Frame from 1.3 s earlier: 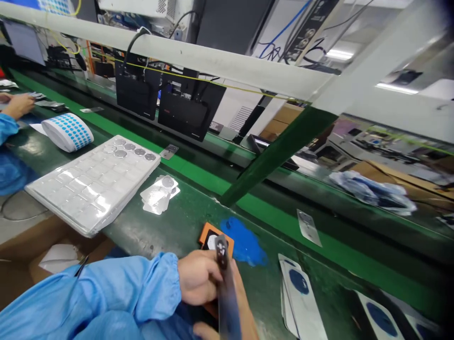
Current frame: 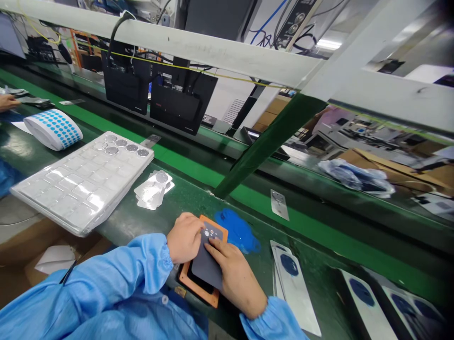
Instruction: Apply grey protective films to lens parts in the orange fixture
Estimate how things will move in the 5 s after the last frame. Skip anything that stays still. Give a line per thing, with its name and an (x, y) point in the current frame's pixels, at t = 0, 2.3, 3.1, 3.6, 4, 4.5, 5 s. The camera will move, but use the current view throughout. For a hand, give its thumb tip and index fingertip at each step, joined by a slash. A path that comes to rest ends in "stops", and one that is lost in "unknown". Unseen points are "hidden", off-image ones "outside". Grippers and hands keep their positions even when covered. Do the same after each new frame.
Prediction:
phone back cover: (209, 256) (149, 173) stops
phone back cover: (296, 287) (296, 287) (296, 287) (296, 287) (304, 288) (210, 282) (195, 289)
round blue protective film: (289, 264) (289, 264) (289, 264) (289, 264) (299, 265) (216, 247) (208, 256)
right hand: (215, 265)/(206, 245) (194, 222)/(197, 215) (210, 245)/(207, 234) (229, 254)/(226, 243) (303, 278)/(311, 282) (217, 267)/(225, 252) (209, 268)/(206, 265)

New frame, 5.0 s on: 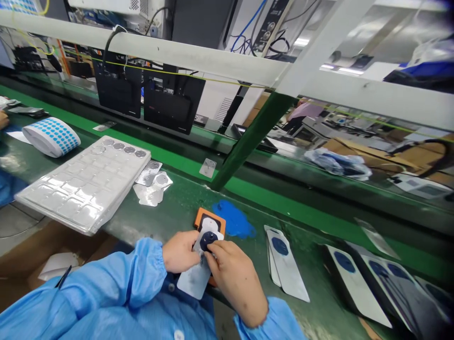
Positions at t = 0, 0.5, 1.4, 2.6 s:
phone back cover: (199, 264) (202, 269) (228, 265) (209, 244)
left hand: (198, 255)/(206, 248) (200, 258)/(207, 252) (224, 262)/(231, 247) (199, 225)/(206, 223)
right hand: (210, 251)/(208, 249) (212, 262)/(209, 266) (215, 279)/(225, 248) (216, 249)/(207, 234)

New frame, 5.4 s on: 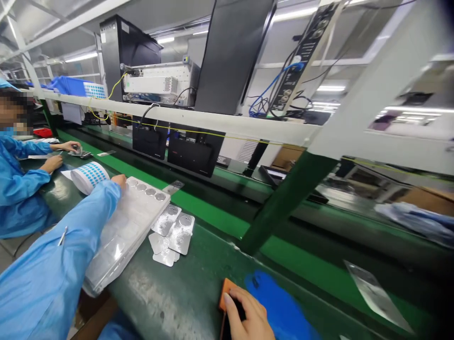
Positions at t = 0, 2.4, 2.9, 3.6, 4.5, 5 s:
round blue protective film: hidden outside outside outside (297, 335) hidden

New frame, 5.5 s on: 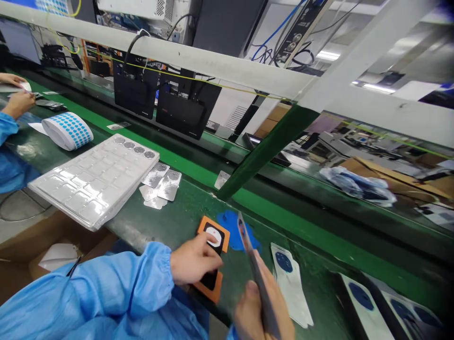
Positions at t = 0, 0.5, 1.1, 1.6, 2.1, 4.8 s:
phone back cover: (220, 266) (214, 251) (212, 251) (211, 252) (207, 262) (169, 184)
left hand: (217, 262)/(217, 245) (189, 233)/(190, 225) (192, 230)/(195, 223) (209, 235)/(214, 230) (212, 241)/(207, 234) (150, 158)/(150, 152)

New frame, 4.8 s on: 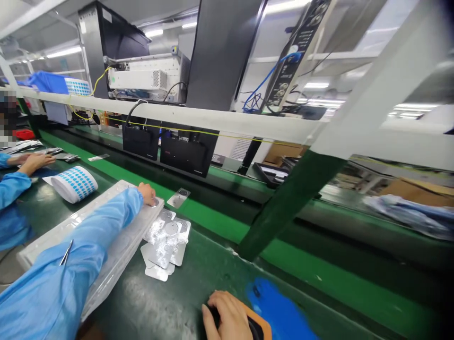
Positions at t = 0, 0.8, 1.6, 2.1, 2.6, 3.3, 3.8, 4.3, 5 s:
round lens part: hidden hidden (235, 323) (240, 336) stops
left hand: (154, 205)/(154, 197) (159, 199)/(153, 197) (205, 318)/(207, 314) (225, 325)/(234, 328) outside outside outside outside outside
right hand: (206, 303)/(211, 308) (207, 306)/(210, 313) outside/(241, 336) outside unknown

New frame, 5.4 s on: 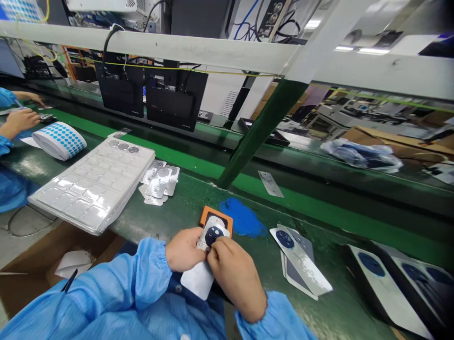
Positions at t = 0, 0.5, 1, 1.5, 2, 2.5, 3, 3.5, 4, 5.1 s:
phone back cover: (204, 258) (208, 262) (253, 267) (220, 241) (217, 240) (214, 246) (212, 257) (216, 240) (168, 179) (173, 178)
round blue protective film: (214, 237) (248, 225) hidden hidden hidden hidden hidden hidden hidden hidden
left hand: (204, 252)/(212, 243) (204, 251)/(214, 234) (237, 259)/(239, 240) (197, 230)/(202, 225) (196, 228)/(201, 224) (213, 235)/(215, 230) (212, 242)/(205, 239) (219, 246)/(212, 237) (163, 172)/(160, 164) (214, 214)/(216, 211)
right hand: (216, 248)/(214, 254) (264, 225)/(258, 221) (243, 260)/(242, 238) (227, 242)/(217, 229) (226, 243)/(214, 232) (220, 263)/(214, 230) (204, 203)/(208, 191) (220, 258)/(219, 242) (213, 217)/(215, 211) (224, 217)/(220, 209)

